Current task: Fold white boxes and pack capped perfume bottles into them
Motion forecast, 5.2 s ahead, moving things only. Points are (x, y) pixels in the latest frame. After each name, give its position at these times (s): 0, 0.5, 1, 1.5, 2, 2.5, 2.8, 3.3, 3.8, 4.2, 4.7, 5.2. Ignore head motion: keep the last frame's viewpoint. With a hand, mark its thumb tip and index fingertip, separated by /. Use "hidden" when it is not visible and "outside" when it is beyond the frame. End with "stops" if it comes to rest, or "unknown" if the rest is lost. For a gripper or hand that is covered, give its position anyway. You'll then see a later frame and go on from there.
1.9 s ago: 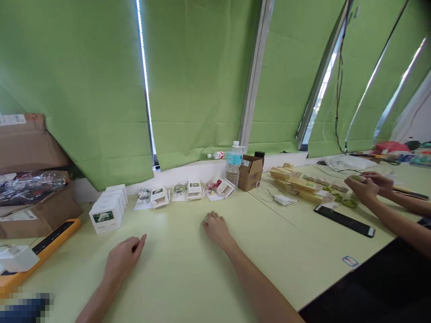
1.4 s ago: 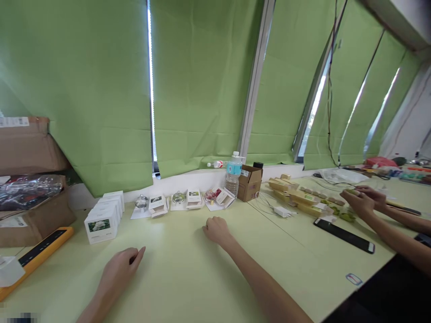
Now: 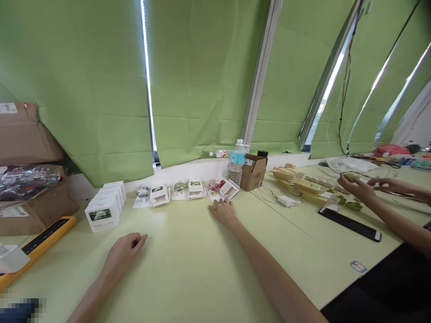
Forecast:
white box with red flower print: (229, 189) (231, 195) (234, 204) (229, 214) (228, 214) (226, 216) (221, 223) (199, 238) (191, 242) (190, 237) stops
flat white cardboard insert: (218, 198) (222, 203) (224, 211) (219, 222) (217, 223) (214, 226) (209, 234) (185, 254) (178, 258) (175, 251) stops
clear packet of dried red petals: (213, 187) (214, 193) (215, 200) (209, 208) (209, 209) (206, 211) (199, 217) (173, 234) (166, 240) (166, 239) (166, 239) (154, 232)
small yellow perfume bottle with dark cap: hidden (216, 200) (216, 209) (209, 217) (210, 218) (207, 221) (200, 228) (174, 248) (166, 254) stops
left hand: (146, 237)/(135, 250) (147, 237)/(136, 251) (146, 238)/(136, 251) (145, 239)/(136, 252) (145, 238)/(137, 251) (146, 239)/(139, 251) (146, 240)/(139, 251) (146, 240)/(140, 251) (145, 239)/(142, 249) (147, 247)/(154, 227) (163, 242)/(163, 231) (152, 237)/(151, 233)
right hand: (211, 207)/(216, 203) (211, 216)/(217, 212) (206, 228)/(215, 225) (198, 245)/(206, 242) (200, 239)/(206, 228) (199, 243)/(203, 232) (191, 256)/(197, 239) (155, 301)/(169, 265) (146, 307)/(161, 290) (159, 283)/(175, 284) (163, 279)/(174, 282) (164, 276)/(175, 280)

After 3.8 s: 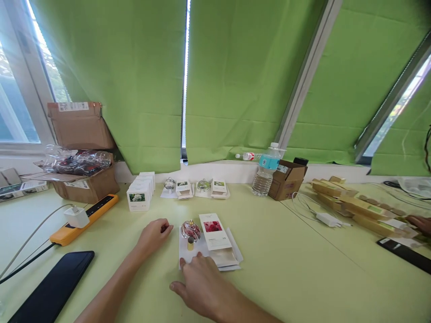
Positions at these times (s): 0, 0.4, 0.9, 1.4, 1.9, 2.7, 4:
white box with red flower print: (216, 238) (215, 233) (215, 233) (215, 233) (215, 233) (215, 233) (233, 229)
flat white cardboard insert: (204, 249) (202, 242) (202, 242) (202, 242) (202, 242) (202, 242) (219, 232)
clear packet of dried red petals: (191, 231) (190, 230) (191, 230) (180, 221) (174, 217) stops
small yellow perfume bottle with dark cap: (191, 243) (191, 242) (191, 242) (191, 242) (191, 242) (183, 240) (163, 236)
left hand: (172, 226)/(168, 234) (174, 233)/(180, 216) (188, 232)/(188, 223) (179, 225)/(177, 222) (174, 221)/(171, 218) (183, 233)/(180, 235) (162, 240)/(163, 241)
right hand: (173, 284)/(185, 274) (185, 267)/(197, 272) (188, 264)/(197, 271) (189, 262)/(198, 270) (190, 260)/(199, 270) (187, 261)/(183, 250) (206, 243)/(211, 250)

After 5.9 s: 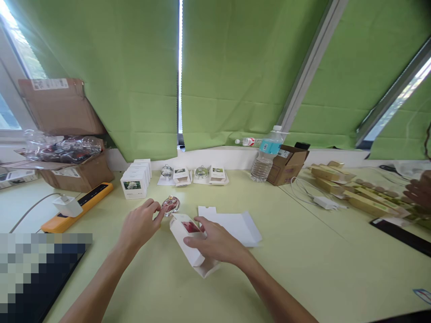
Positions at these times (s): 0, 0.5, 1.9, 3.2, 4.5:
white box with red flower print: (189, 239) (201, 232) (197, 237) (197, 225) (195, 221)
left hand: (166, 209)/(159, 216) (170, 211)/(165, 219) (187, 225)/(178, 240) (190, 218)/(187, 215) (185, 214)/(191, 213)
right hand: (190, 240)/(195, 221) (204, 223)/(208, 220) (212, 221)/(212, 226) (207, 215)/(209, 229) (209, 236)/(198, 208)

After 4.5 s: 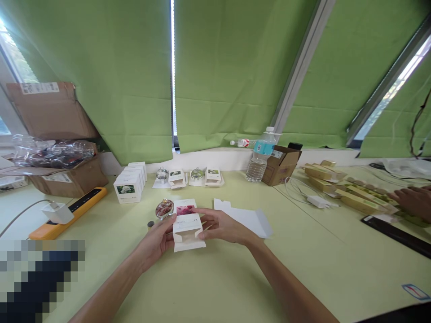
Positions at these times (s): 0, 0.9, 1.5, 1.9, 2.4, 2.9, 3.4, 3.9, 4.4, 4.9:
white box with red flower print: (187, 224) (187, 224) (194, 219) (191, 221) (192, 223) (190, 222) stops
left hand: (179, 217)/(185, 216) (180, 218)/(187, 219) (186, 226)/(183, 205) (186, 226)/(189, 216) (186, 223)/(189, 216) (184, 221)/(189, 214) (182, 220)/(189, 215) (187, 228)/(190, 214) (187, 229)/(191, 217) (188, 229)/(191, 218)
right hand: (202, 239)/(192, 211) (198, 234)/(189, 214) (203, 224)/(196, 210) (201, 229)/(193, 214) (206, 229)/(198, 214) (200, 240)/(191, 226) (198, 232)/(190, 225) stops

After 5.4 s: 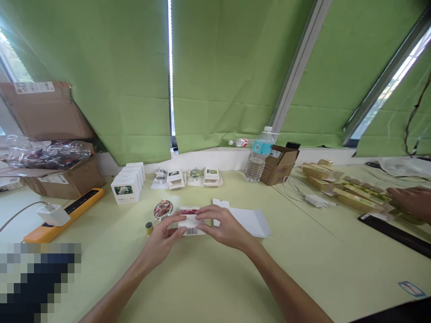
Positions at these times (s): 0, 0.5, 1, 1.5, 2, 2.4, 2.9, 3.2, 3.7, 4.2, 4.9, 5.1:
left hand: (185, 228)/(189, 218) (184, 226)/(187, 217) (184, 226)/(187, 218) (184, 226)/(187, 218) (184, 227)/(187, 218) (184, 227)/(187, 219) (184, 227)/(187, 220) (182, 223)/(189, 220) (186, 228)/(183, 209) (187, 228)/(190, 218) (183, 224)/(186, 218) (183, 225)/(183, 216)
right hand: (200, 227)/(195, 222) (204, 225)/(201, 226) (202, 225)/(202, 227) (202, 223)/(200, 218) (203, 223)/(198, 222) (203, 224)/(198, 222) (203, 225)/(198, 226) (203, 221)/(198, 217) (202, 225)/(210, 234) (202, 222)/(204, 227) (199, 230)/(193, 226) (198, 238)/(190, 228)

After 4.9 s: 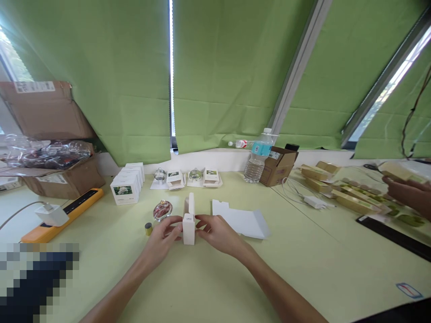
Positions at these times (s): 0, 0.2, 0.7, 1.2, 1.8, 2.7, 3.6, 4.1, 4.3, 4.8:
white box with red flower print: (189, 223) (190, 222) (189, 217) (189, 213) (192, 210) (188, 203) stops
flat white cardboard insert: (240, 221) (240, 221) (240, 221) (240, 221) (240, 221) (240, 221) (240, 219) (238, 225) (236, 230) (232, 243)
left hand: (182, 225)/(186, 219) (182, 226)/(182, 216) (182, 226)/(180, 214) (180, 226)/(180, 216) (183, 232)/(181, 211) (182, 228)/(175, 208) (182, 229)/(182, 235) stops
right hand: (199, 231)/(193, 226) (198, 239)/(189, 228) (196, 229)/(196, 225) (201, 222)/(196, 218) (204, 214)/(198, 213) (196, 228)/(194, 203) (224, 213)/(228, 213) (221, 215)/(226, 221) unknown

